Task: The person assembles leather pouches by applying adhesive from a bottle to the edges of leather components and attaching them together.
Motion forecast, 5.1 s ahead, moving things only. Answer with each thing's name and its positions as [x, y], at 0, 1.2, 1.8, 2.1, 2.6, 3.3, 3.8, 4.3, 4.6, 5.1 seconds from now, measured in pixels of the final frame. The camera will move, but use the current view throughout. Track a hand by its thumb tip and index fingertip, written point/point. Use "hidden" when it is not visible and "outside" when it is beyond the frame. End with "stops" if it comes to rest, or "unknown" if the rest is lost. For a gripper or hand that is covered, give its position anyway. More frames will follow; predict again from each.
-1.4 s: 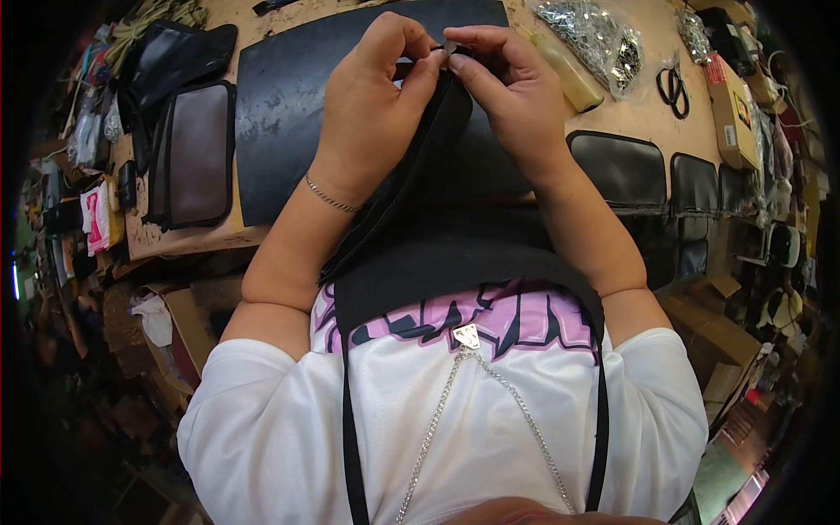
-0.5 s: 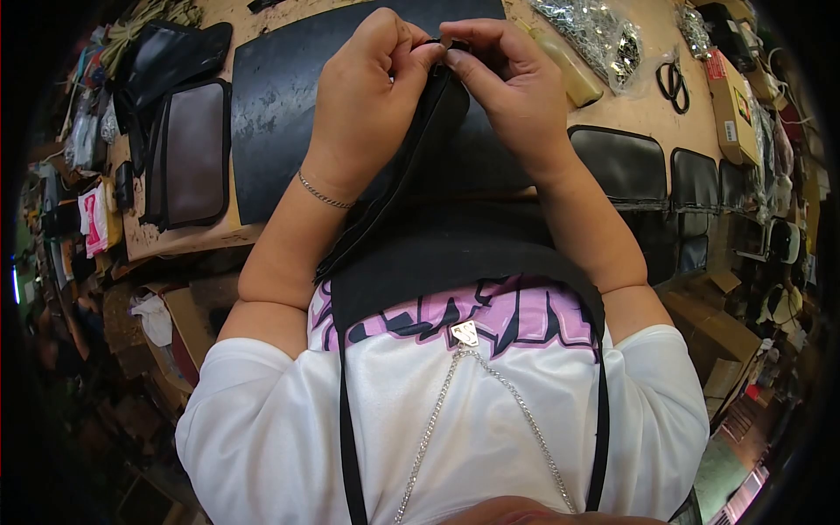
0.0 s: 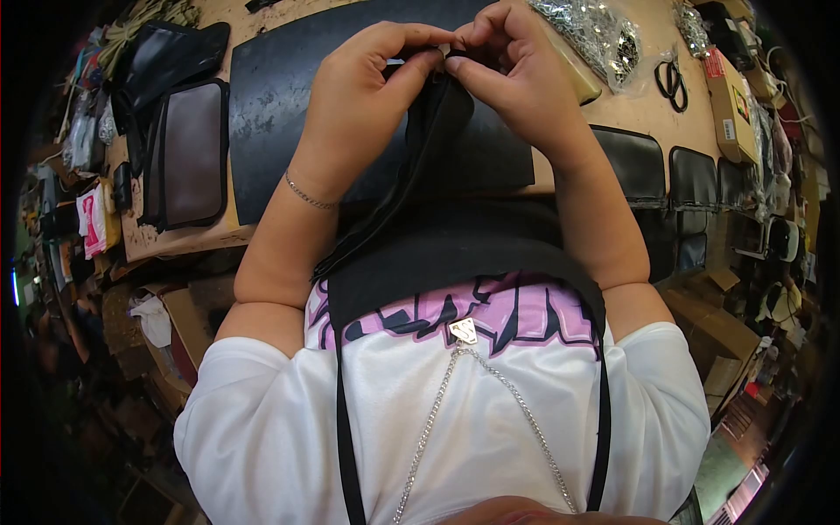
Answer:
brown leather pouch with black zipper edge: [408, 163] [413, 170] [415, 170] [414, 171] [411, 175] [411, 174] [407, 176] [417, 173] [424, 149] [443, 126]
silver zipper slider: [442, 56] [457, 67] [462, 63] [459, 62] [456, 70] [451, 82] [449, 69] [446, 57] [444, 49] [421, 13]
left hand: [432, 59]/[443, 38] [447, 67]/[453, 51] [452, 65]/[460, 45] [448, 67]/[449, 35] [442, 67]/[401, 76] [440, 67]/[411, 77] [433, 73]/[445, 53] [436, 61]/[448, 49] [446, 22]/[450, 32] outside/[414, 15]
right hand: [450, 63]/[473, 38] [469, 76]/[488, 50] [471, 66]/[489, 44] [466, 66]/[470, 41] [467, 75]/[456, 53] [461, 78]/[456, 55] [449, 83]/[449, 66] [446, 83]/[439, 70] [451, 91]/[465, 30] [445, 54]/[442, 42]

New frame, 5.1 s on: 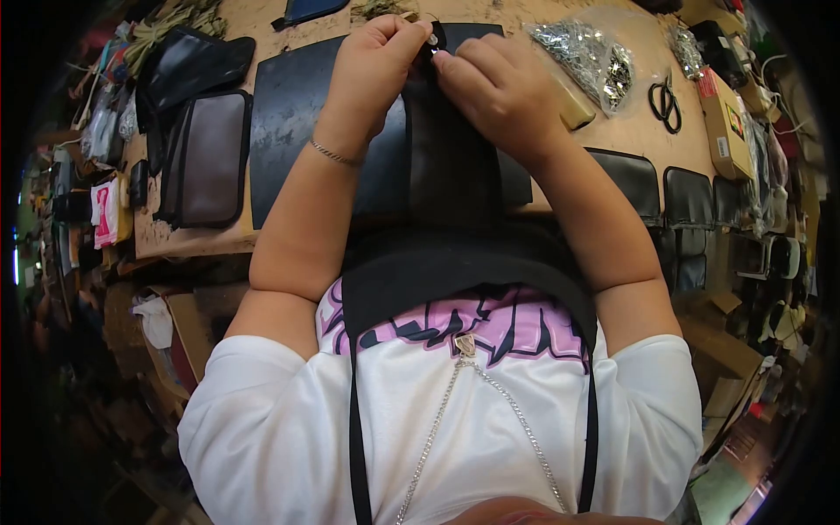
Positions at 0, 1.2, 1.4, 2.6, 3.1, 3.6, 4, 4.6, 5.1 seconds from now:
brown leather pouch with black zipper edge: [449, 144] [309, 91] stops
brown leather pouch with black zipper edge: [214, 159] [221, 150] [219, 153] [447, 126] [460, 128] [424, 118] [437, 136] [408, 139] [396, 142]
left hand: [427, 24]/[426, 44] [209, 111]/[179, 114] [195, 131]/[180, 131] [445, 30]/[453, 18] [423, 17]/[430, 9] [411, 17]/[411, 14] [426, 26]/[422, 20] [393, 36]/[382, 27] [383, 34]/[380, 28]
right hand: [451, 79]/[449, 68] [621, 444]/[634, 468] [632, 451]/[636, 468] [465, 258]/[448, 194] [435, 26]/[443, 30] [421, 47]/[432, 21] [436, 25]/[439, 15] [435, 196]/[420, 113] [439, 189]/[417, 140]

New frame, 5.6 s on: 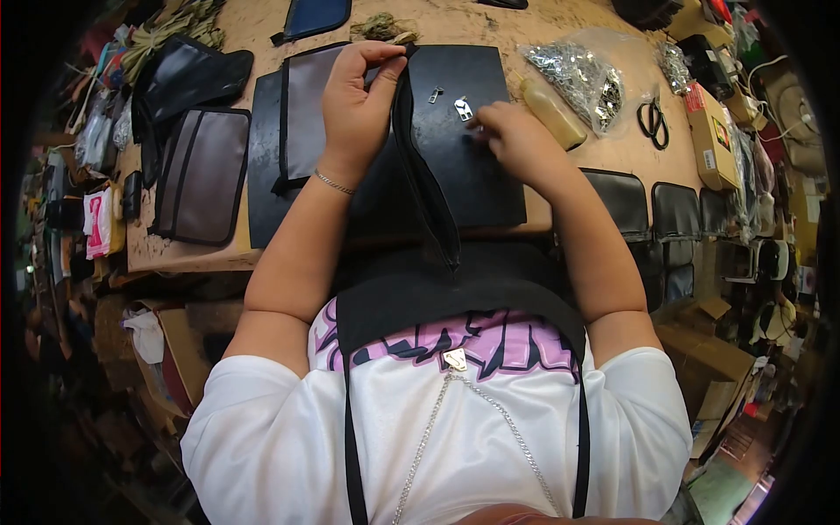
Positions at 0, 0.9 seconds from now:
silver zipper slider: [474, 127] [411, 68]
right hand: [479, 132]/[470, 123] [424, 54]/[415, 47]

